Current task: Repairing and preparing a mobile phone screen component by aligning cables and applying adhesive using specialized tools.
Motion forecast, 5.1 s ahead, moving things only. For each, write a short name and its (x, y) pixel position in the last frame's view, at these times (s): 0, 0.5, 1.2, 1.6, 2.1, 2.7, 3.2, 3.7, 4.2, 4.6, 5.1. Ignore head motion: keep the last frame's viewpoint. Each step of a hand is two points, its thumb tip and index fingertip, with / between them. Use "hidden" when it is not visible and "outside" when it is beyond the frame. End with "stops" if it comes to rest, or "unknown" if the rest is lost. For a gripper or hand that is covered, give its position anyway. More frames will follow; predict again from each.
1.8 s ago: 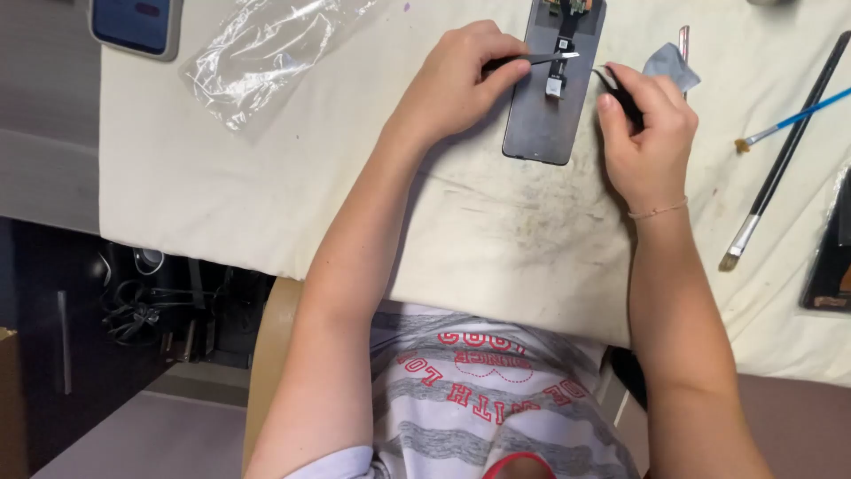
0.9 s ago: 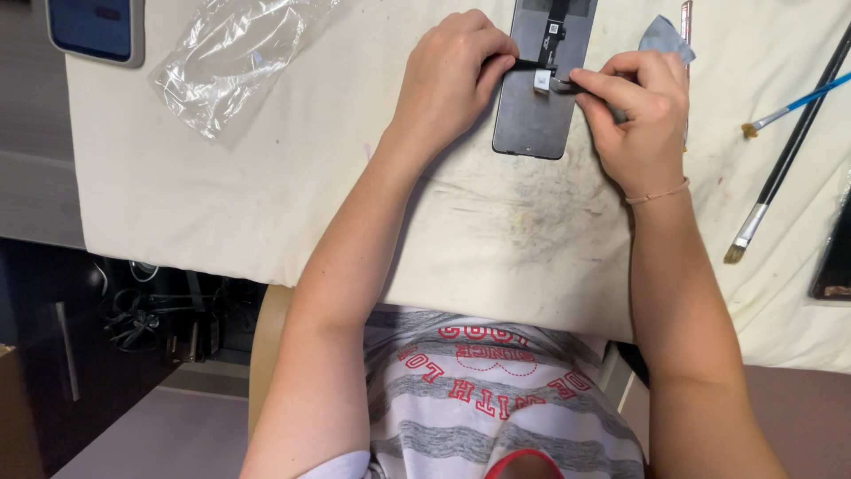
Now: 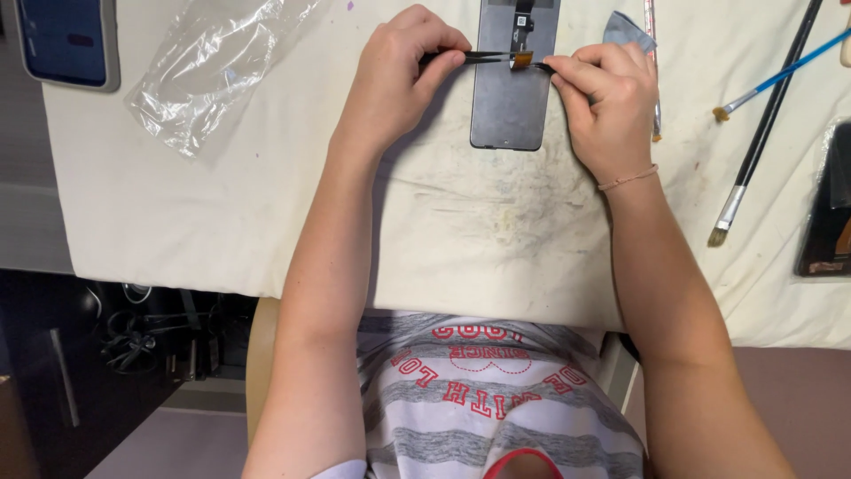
straight dark tweezers: (459, 57) (455, 60) (487, 57) (455, 60) (455, 76) (453, 66) (452, 61) (459, 54) stops
curved black tweezers: (569, 76) (565, 76) (555, 75) (556, 76) (554, 76) (557, 75) (613, 59) (621, 29) (614, 44) (612, 41) (614, 51)
left hand: (458, 52)/(467, 55) (455, 57)/(466, 57) (473, 52)/(471, 61) (491, 53)/(486, 55) (479, 107)/(494, 55) (491, 127)/(503, 53) (495, 125)/(504, 52) (495, 122)/(512, 47) (492, 122)/(513, 46) (491, 119)/(511, 47) (491, 128)/(512, 49)
right hand: (560, 70)/(546, 62) (561, 68)/(546, 60) (555, 71)/(541, 63) (556, 72)/(541, 60) (555, 72)/(541, 62) (558, 74)/(546, 60) (629, 23)/(623, 15) (588, 16)/outside (560, 17)/(562, 10) (556, 19)/(580, 21) (555, 33)/(576, 44)

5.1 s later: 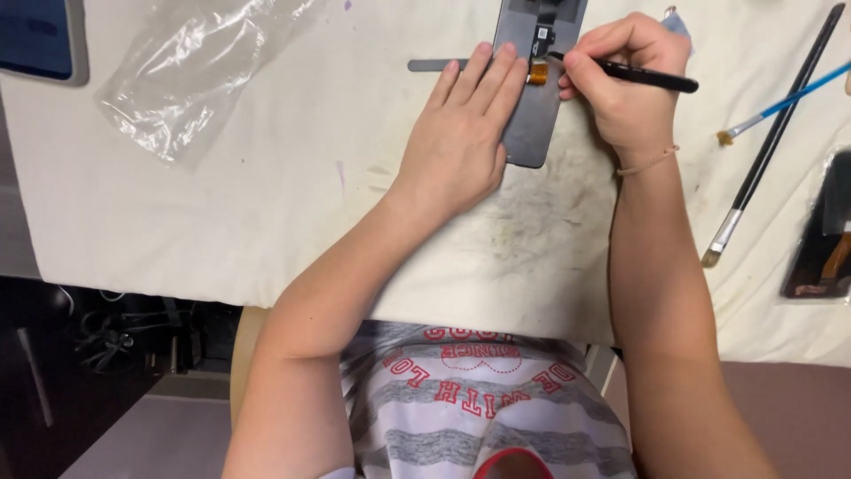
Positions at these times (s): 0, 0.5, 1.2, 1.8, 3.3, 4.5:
left hand: (494, 143)/(521, 63) (493, 141)/(522, 60) (497, 143)/(523, 59) (498, 145)/(523, 60) (508, 133)/(523, 63) (518, 139)/(527, 60)

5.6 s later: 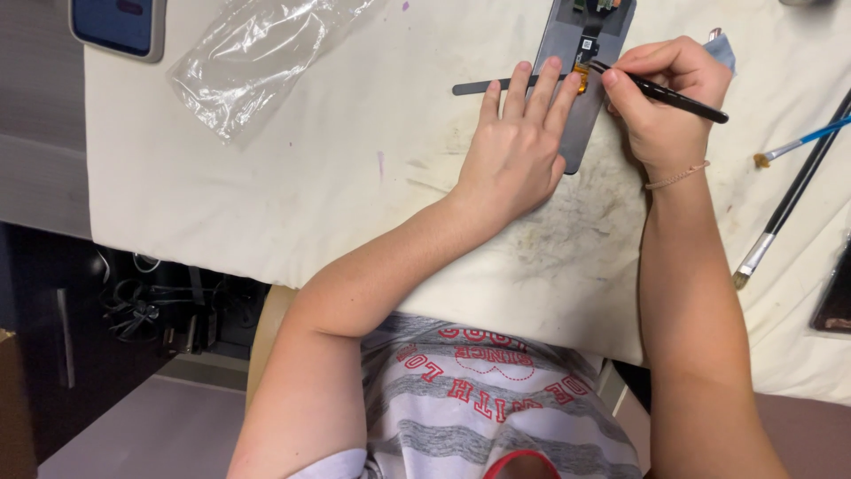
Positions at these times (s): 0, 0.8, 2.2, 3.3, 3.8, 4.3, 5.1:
curved black tweezers: (660, 93) (655, 92) (662, 94) (655, 94) (690, 75) (655, 94) (656, 91)
left hand: (558, 153)/(573, 77) (558, 154)/(573, 75) (558, 150)/(571, 74) (559, 150)/(571, 72) (588, 171)/(569, 73) stops
right hand: (608, 67)/(628, 78) (605, 66)/(622, 71) (612, 67)/(627, 76) (606, 66)/(622, 76) (659, 34)/(669, 50) (609, 60)/(626, 79) (610, 58)/(628, 75)

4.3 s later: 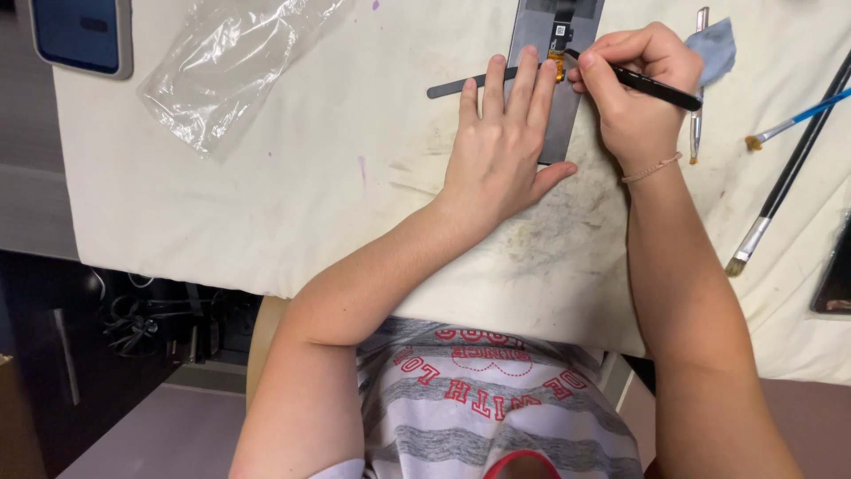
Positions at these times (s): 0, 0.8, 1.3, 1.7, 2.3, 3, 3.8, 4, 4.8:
curved black tweezers: (636, 81) (637, 78) (633, 82) (676, 67) (641, 78) (645, 78) (631, 79) stops
right hand: (587, 49)/(606, 68) (589, 46)/(607, 63) (582, 50)/(602, 65) (634, 30)/(652, 45) (586, 52)/(604, 61) (589, 49)/(608, 62) (579, 53)/(609, 61) (580, 52)/(607, 61) (581, 49)/(602, 62)

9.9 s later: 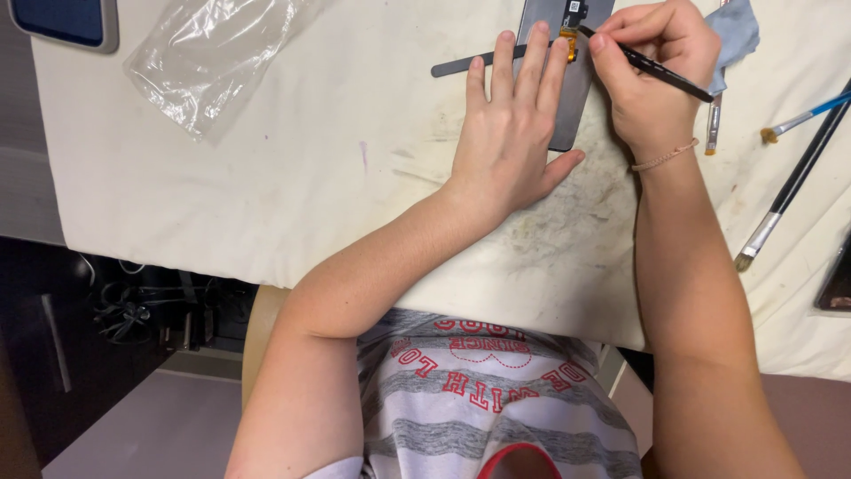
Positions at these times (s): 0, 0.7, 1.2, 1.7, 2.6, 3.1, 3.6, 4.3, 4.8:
straight dark tweezers: (489, 59) (489, 59) (490, 58) (490, 60) outside outside outside outside outside
curved black tweezers: (648, 65) (655, 66) (652, 67) (673, 65) (686, 46) (680, 52) (675, 51) outside outside
left hand: (580, 152)/(560, 42) (580, 152)/(560, 41) (579, 152)/(560, 41) (580, 151)/(559, 43) (472, 8)/outside unknown
right hand: (597, 31)/(625, 43) (606, 34)/(633, 43) (600, 34)/(626, 43) (618, 26)/(647, 43) (646, 1)/(665, 9) (637, 7)/(654, 14) (632, 11)/(658, 12) outside outside

